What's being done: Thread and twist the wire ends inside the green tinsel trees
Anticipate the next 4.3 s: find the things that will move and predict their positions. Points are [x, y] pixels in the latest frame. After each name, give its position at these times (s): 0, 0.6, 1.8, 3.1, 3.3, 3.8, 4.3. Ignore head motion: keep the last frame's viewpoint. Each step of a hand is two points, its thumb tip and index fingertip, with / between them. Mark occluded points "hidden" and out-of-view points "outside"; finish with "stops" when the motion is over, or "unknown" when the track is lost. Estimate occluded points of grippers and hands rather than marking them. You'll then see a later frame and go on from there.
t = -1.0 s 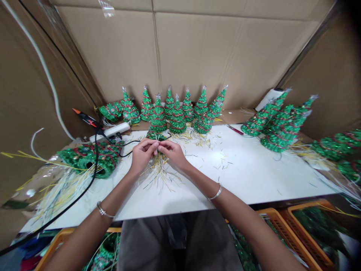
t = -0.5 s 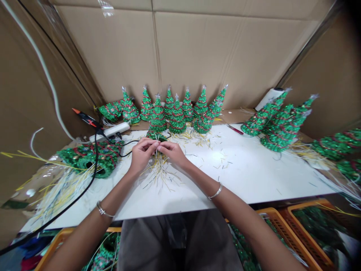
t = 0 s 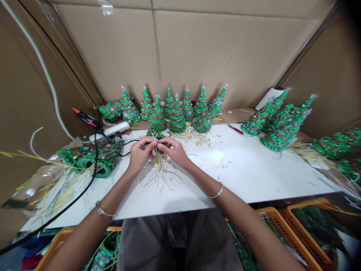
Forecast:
right hand: [158, 145]/[158, 145] [164, 148]/[162, 157] [165, 143]/[161, 145] [161, 147]/[158, 146] stops

